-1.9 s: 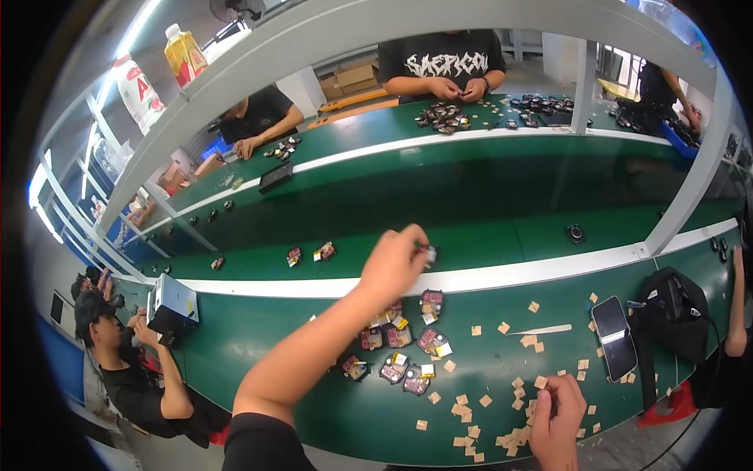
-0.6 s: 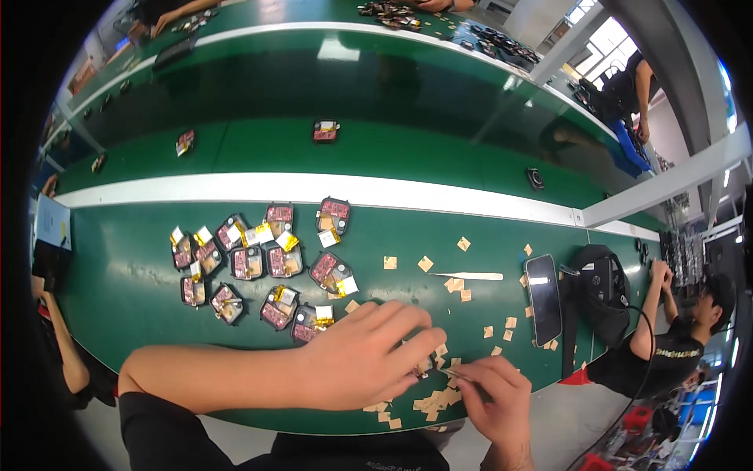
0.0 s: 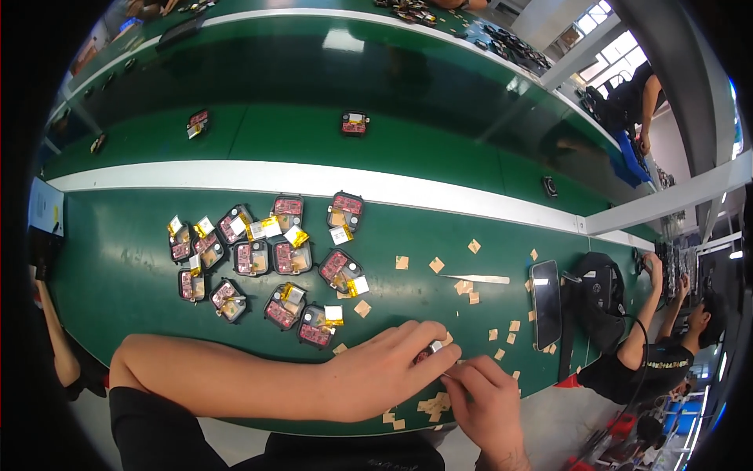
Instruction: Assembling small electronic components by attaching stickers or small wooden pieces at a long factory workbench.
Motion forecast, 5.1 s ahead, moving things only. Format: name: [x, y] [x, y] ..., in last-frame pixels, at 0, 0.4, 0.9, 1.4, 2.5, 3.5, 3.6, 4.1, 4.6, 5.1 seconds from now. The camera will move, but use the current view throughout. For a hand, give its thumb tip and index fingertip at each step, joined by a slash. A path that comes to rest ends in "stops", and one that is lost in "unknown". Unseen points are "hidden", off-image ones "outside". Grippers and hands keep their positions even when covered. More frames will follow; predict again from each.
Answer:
black module with red circuit board and battery: [428, 352] [428, 352] [430, 364] [436, 368] [438, 369] [440, 371] [440, 371] [438, 369] [434, 366] [434, 374]
thin metal tweezers: [459, 365] [455, 375] hidden hidden [450, 387] [455, 392] [455, 392] [453, 391] [447, 389] [446, 388]
left hand: [412, 378]/[455, 352] [411, 379]/[455, 352] [409, 387]/[455, 364] [424, 395]/[461, 380] [397, 384]/[417, 373] [407, 390]/[424, 372] [407, 390]/[424, 372] [407, 392]/[424, 377] [414, 386]/[418, 374] [399, 389]/[426, 365]
right hand: [446, 380]/[449, 373] [448, 378]/[450, 367] [447, 387]/[447, 379] [434, 370]/[439, 348] [436, 386]/[439, 363] [434, 383]/[439, 364] [436, 384]/[440, 366] [433, 385]/[436, 366] stops

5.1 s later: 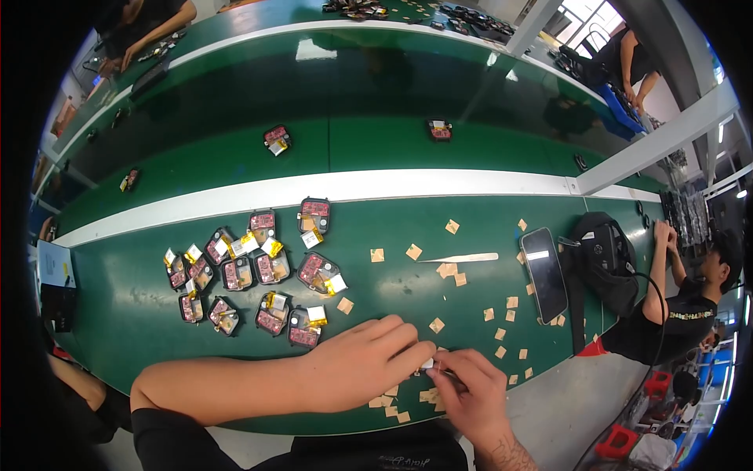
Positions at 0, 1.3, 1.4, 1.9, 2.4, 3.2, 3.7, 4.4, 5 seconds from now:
black module with red circuit board and battery: [426, 363] [420, 357] [423, 359] [332, 125] [286, 127] stops
black module with red circuit board and battery: [278, 140] [278, 140] [278, 140] [315, 135] [347, 132] [434, 357] [433, 365] [430, 376] [427, 370]
left hand: [401, 381]/[423, 355] [391, 377]/[416, 364] [391, 376]/[412, 365] [327, 165]/[337, 153] [333, 152]/[355, 113] [409, 381]/[445, 341] [404, 367]/[440, 350] [408, 378]/[422, 360] [402, 376]/[413, 370]
right hand: [433, 374]/[433, 354] [462, 360]/[466, 349] [469, 356]/[472, 343] [470, 341]/[468, 336] [467, 343]/[468, 332] [440, 388]/[419, 367] [452, 376]/[442, 370] [431, 385]/[434, 370] [441, 378]/[442, 363]

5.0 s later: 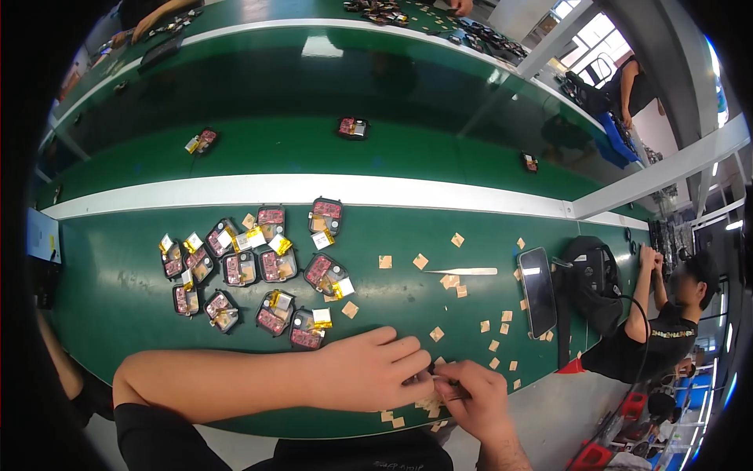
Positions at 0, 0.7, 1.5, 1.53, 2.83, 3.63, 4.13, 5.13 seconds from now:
black module with red circuit board and battery: [424, 377] [429, 374] [432, 370] [432, 370] [474, 323] [411, 125] stops
black module with red circuit board and battery: [204, 141] [204, 141] [204, 141] [204, 141] [204, 141] [299, 127] [442, 347] [418, 349]
thin metal tweezers: [447, 382] [444, 389] [451, 391] [451, 391] [455, 373] [472, 364] [472, 356] hidden
left hand: [398, 382]/[409, 376] [396, 382]/[408, 373] [402, 382]/[418, 374] [401, 381]/[418, 374] [406, 305]/[423, 291] [295, 143]/[302, 120] [405, 366]/[425, 352] [405, 365]/[430, 314]
right hand: [434, 386]/[437, 371] [434, 384]/[430, 363] [434, 381]/[434, 366] [433, 381]/[433, 366] [434, 369]/[450, 350] [462, 363]/[470, 342] [470, 360]/[467, 358] [437, 363]/[429, 350]

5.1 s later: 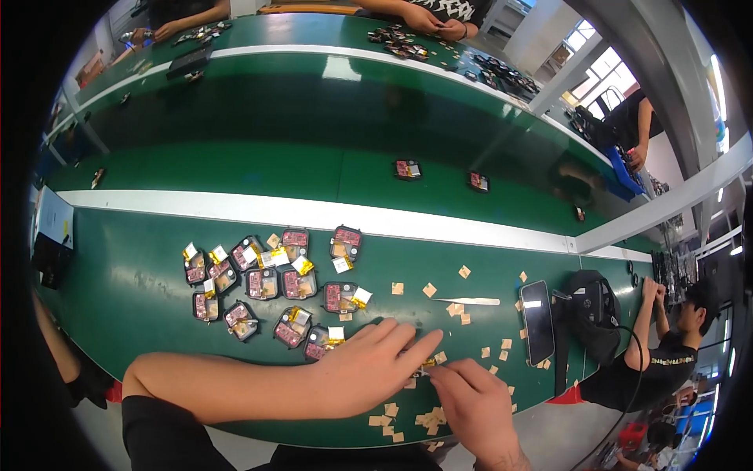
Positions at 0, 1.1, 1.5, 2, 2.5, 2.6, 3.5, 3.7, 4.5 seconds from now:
black module with red circuit board and battery: [424, 367] [423, 365] [428, 369] [438, 376] [433, 372] [431, 373] [439, 374] [451, 380] [389, 156]
left hand: [409, 384]/[435, 338] [394, 387]/[403, 380] [389, 389]/[400, 382] [391, 388]/[410, 380] [395, 390]/[413, 377] [401, 393]/[416, 378] [399, 391]/[425, 373] [411, 399]/[432, 377] [376, 161]/[373, 152]
right hand: [439, 384]/[432, 371] [434, 391]/[424, 373] [431, 391]/[427, 374] [436, 392]/[437, 373] [424, 388]/[428, 371] [425, 388]/[430, 373] [432, 380]/[435, 367] [430, 385]/[436, 367] [459, 376]/[461, 365]

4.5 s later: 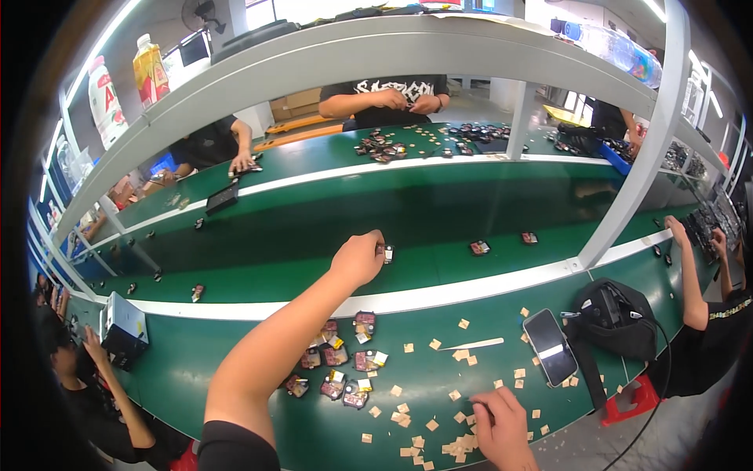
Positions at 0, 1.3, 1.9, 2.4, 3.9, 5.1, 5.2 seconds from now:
black module with red circuit board and battery: [385, 253] [474, 238] stops
black module with red circuit board and battery: [365, 324] [445, 413] [442, 417] [440, 415] hidden [455, 418] [456, 416]
left hand: [385, 257]/[382, 250] [440, 434]/[447, 408] [442, 438]/[448, 410] [433, 434]/[447, 424] [432, 431]/[448, 420] [426, 439]/[447, 427] [427, 440]/[448, 427]
right hand: [479, 408]/[479, 398] [466, 431]/[463, 427] [470, 430]/[472, 419] [470, 437]/[460, 426] [467, 434]/[459, 420] [465, 432]/[465, 412] [461, 434]/[461, 416]

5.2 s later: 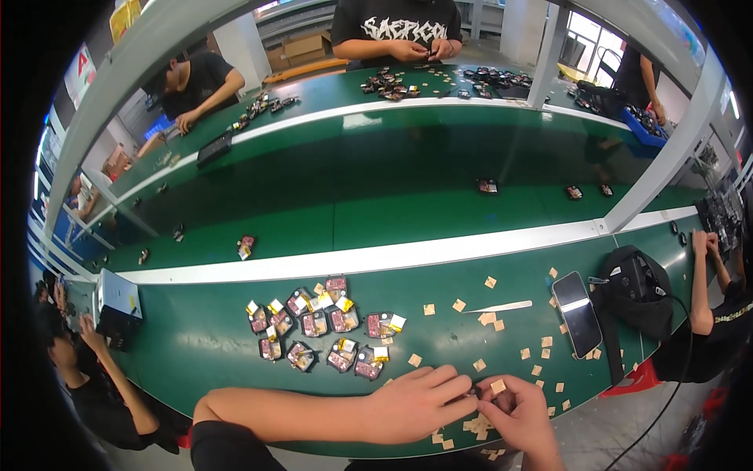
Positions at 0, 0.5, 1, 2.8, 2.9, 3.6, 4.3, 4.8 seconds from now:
black module with red circuit board and battery: [478, 391] [472, 331] [323, 201] [364, 196] stops
black module with red circuit board and battery: [246, 246] [246, 246] hidden [468, 355] [468, 355] [469, 377] stops
thin metal tweezers: hidden hidden hidden [495, 375] [495, 374] [500, 393] stops
left hand: [443, 415]/[467, 402] [450, 336]/[465, 331] [315, 214]/[310, 188] [462, 386]/[485, 357] [463, 386]/[486, 357] [459, 394]/[479, 371] [451, 397]/[470, 386] [448, 401]/[470, 388]
right hand: [478, 407]/[479, 387] [485, 389]/[493, 366] [509, 382]/[510, 366] [489, 379]/[492, 372] [490, 379]/[494, 369] [485, 393]/[486, 379] [500, 393]/[494, 375] [486, 396]/[485, 378]

